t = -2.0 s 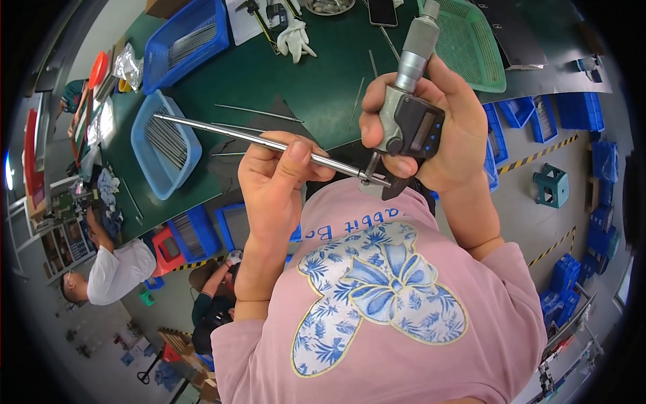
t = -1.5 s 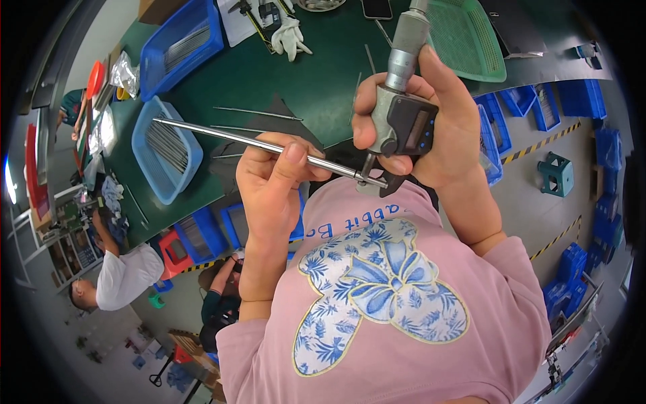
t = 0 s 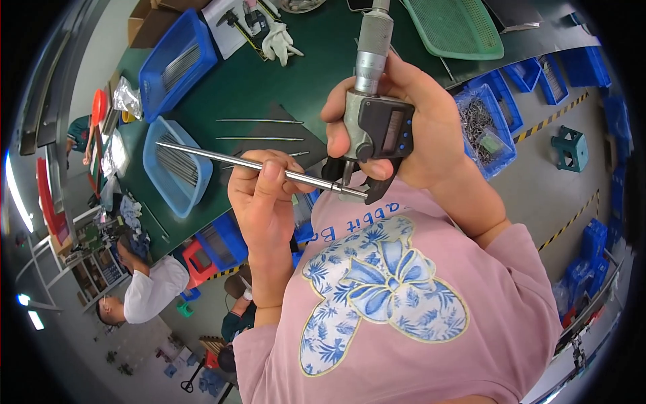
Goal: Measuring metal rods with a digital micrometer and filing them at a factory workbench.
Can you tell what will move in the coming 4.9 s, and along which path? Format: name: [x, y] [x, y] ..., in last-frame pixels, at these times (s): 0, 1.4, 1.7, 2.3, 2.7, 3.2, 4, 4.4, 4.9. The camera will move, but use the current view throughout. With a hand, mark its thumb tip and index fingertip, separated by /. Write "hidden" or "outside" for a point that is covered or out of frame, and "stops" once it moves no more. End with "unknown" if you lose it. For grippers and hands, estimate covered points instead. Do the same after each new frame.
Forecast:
digital micrometer: [376, 113] [349, 64] [352, 54] [355, 119] [378, 92] [364, 103] [360, 115] [352, 121] [359, 121]
steel rod with collar: [260, 167] [257, 161] [281, 165] [238, 186] [251, 174] [246, 177] [249, 178] [250, 182] [253, 182]
left hand: [267, 164]/[278, 164] [261, 171]/[295, 141] [261, 227]/[309, 200] [270, 158]/[276, 133] [274, 167]/[303, 164] [270, 174]/[298, 172] [278, 179]/[301, 176] [271, 183]/[295, 180] [278, 183]/[301, 180]
right hand: [393, 49]/[332, 110] [332, 52]/[321, 61] [334, 46]/[327, 39] [331, 119]/[329, 107] [399, 21]/[330, 90] [373, 41]/[320, 106] [376, 41]/[316, 119] [370, 49]/[308, 127] [376, 49]/[319, 125]

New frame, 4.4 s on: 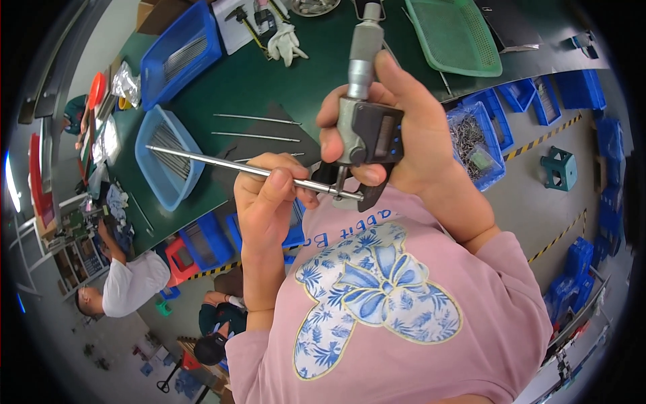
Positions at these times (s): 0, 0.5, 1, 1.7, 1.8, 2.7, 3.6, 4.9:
digital micrometer: [366, 117] [373, 117] [373, 118] [400, 126] [405, 112] [346, 78] hidden hidden
steel rod with collar: [254, 170] [258, 170] [259, 170] [254, 176] [252, 176] [236, 213] [256, 297] outside
left hand: [277, 173]/[299, 172] [284, 173]/[306, 173] [277, 174]/[302, 172] [271, 185]/[299, 184] [269, 187]/[298, 187] [261, 212]/[279, 206] [262, 279]/[266, 273] outside
right hand: [389, 52]/[323, 118] [395, 52]/[333, 118] [395, 55]/[332, 116] [436, 50]/[339, 134] [469, 46]/[350, 112] [338, 73]/[345, 72] [313, 149]/[319, 148] outside/[331, 403]

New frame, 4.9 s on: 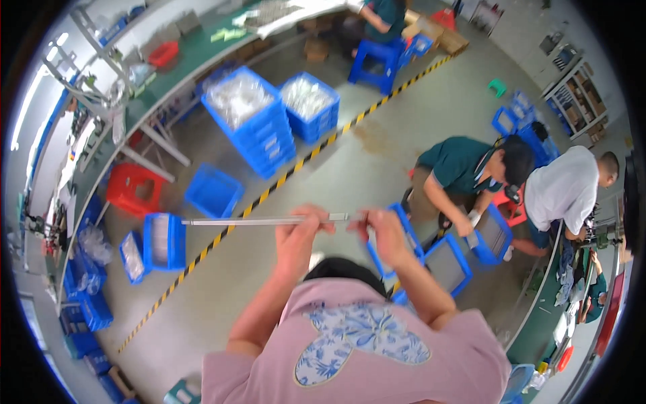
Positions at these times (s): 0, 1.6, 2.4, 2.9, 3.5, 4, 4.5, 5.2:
steel rod with collar: [271, 221] [345, 21] outside outside [340, 3] [335, 15] [333, 16] outside
left hand: [311, 220]/[323, 218] [344, 23]/[345, 29] outside outside/[337, 1] [337, 4]/[343, 6] [338, 16]/[339, 18] [335, 16]/[332, 16] outside
right hand: [372, 210]/[352, 226] [358, 14]/[358, 20] outside outside outside/[338, 2] [336, 10]/[335, 12] [335, 13]/[333, 16] outside

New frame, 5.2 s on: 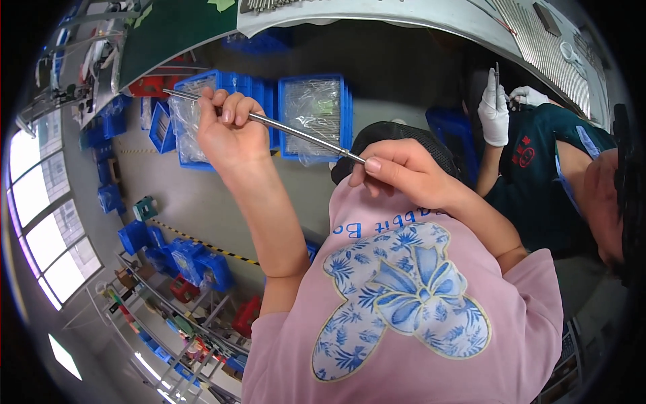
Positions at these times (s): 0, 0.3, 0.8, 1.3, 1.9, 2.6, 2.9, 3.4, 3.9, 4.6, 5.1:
steel rod with collar: [268, 121] [280, 122] [285, 129] [250, 155] [216, 195] [224, 281] [209, 273] [180, 257] [208, 298] [229, 303] [220, 274]
steel rod with collar: [497, 86] [497, 86] [497, 86] [461, 107] [435, 83] [184, 307] [173, 293] [164, 267] [196, 311] [232, 312] [226, 272]
left hand: [197, 97]/[206, 91] [212, 105]/[220, 100] [208, 114]/[212, 107] [190, 151]/[193, 145] [185, 198]/[188, 186] [234, 280]/[228, 274] [213, 271]/[212, 269] [176, 254]/[178, 253] [207, 297]/[209, 297] [229, 304]/[231, 301] [217, 274]/[219, 272]
right hand: [371, 162]/[357, 183] [381, 148]/[383, 175] [386, 158]/[384, 177] [461, 127]/[465, 115] [433, 94]/[435, 87] [180, 269]/[192, 266] [169, 268]/[177, 262] [161, 246]/[166, 245] [181, 268]/[185, 266] [219, 291]/[222, 287] [235, 306]/[241, 305]

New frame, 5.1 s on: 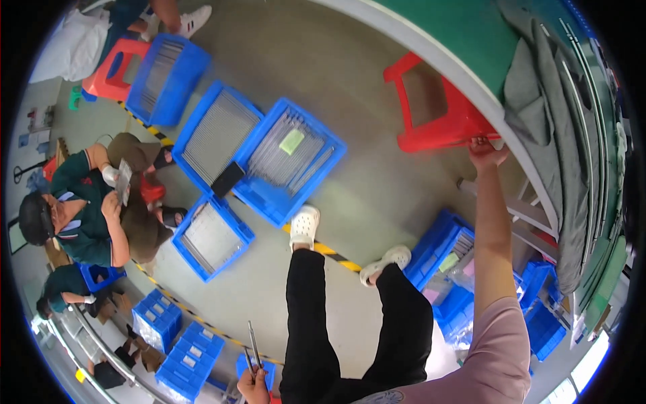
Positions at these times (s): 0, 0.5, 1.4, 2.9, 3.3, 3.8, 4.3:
steel rod with collar: [249, 366] [202, 340] outside [521, 132] [553, 123] [587, 148] [589, 160]
steel rod with collar: [255, 348] [214, 319] [473, 402] [508, 156] [506, 159] [593, 217] [568, 202]
steel rod with collar: [565, 156] [565, 156] [565, 156] [565, 156] [580, 121] [582, 135] [582, 135]
red plastic stool: [439, 109] [399, 234] [430, 262] stops
left hand: [260, 368]/[260, 364] [213, 345]/[215, 344] outside [505, 177]/[517, 153] [501, 171]/[517, 150] [588, 229]/[593, 208] [586, 56]/[604, 93]
right hand: [497, 142]/[479, 133] [397, 295]/[375, 282] outside [538, 197]/[545, 191] [562, 156]/[571, 161] [579, 204]/[588, 209] [526, 297]/[513, 284]

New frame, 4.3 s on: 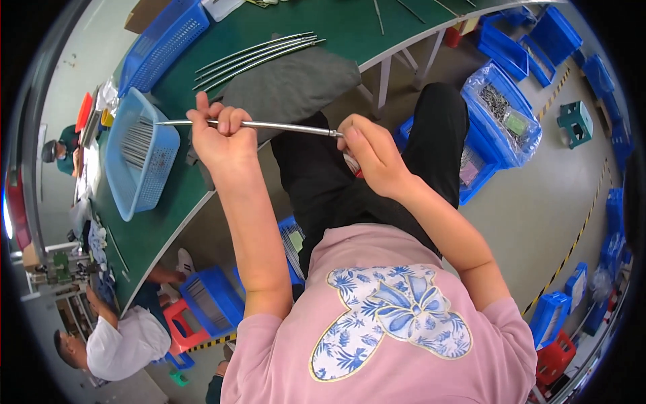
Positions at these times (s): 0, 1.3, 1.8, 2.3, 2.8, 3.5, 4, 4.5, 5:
steel rod with collar: [257, 124] [307, 105] [300, 95] [222, 114] [271, 103] [298, 104] stops
small flat metal file: [378, 16] [410, 74] [402, 82] [366, 71] [370, 71] [384, 81] [354, 99] stops
left hand: [188, 109]/[201, 92] [337, 108]/[342, 94] [335, 94]/[336, 80] [116, 106]/[124, 97] [178, 114]/[191, 106] [336, 106]/[340, 95] stops
right hand: [347, 131]/[342, 141] [418, 111]/[412, 112] [403, 110]/[390, 114] [355, 102]/[340, 112] [360, 97]/[352, 116] [377, 112]/[370, 126] [361, 131]/[356, 135] [357, 136]/[353, 135] [357, 129]/[354, 133]

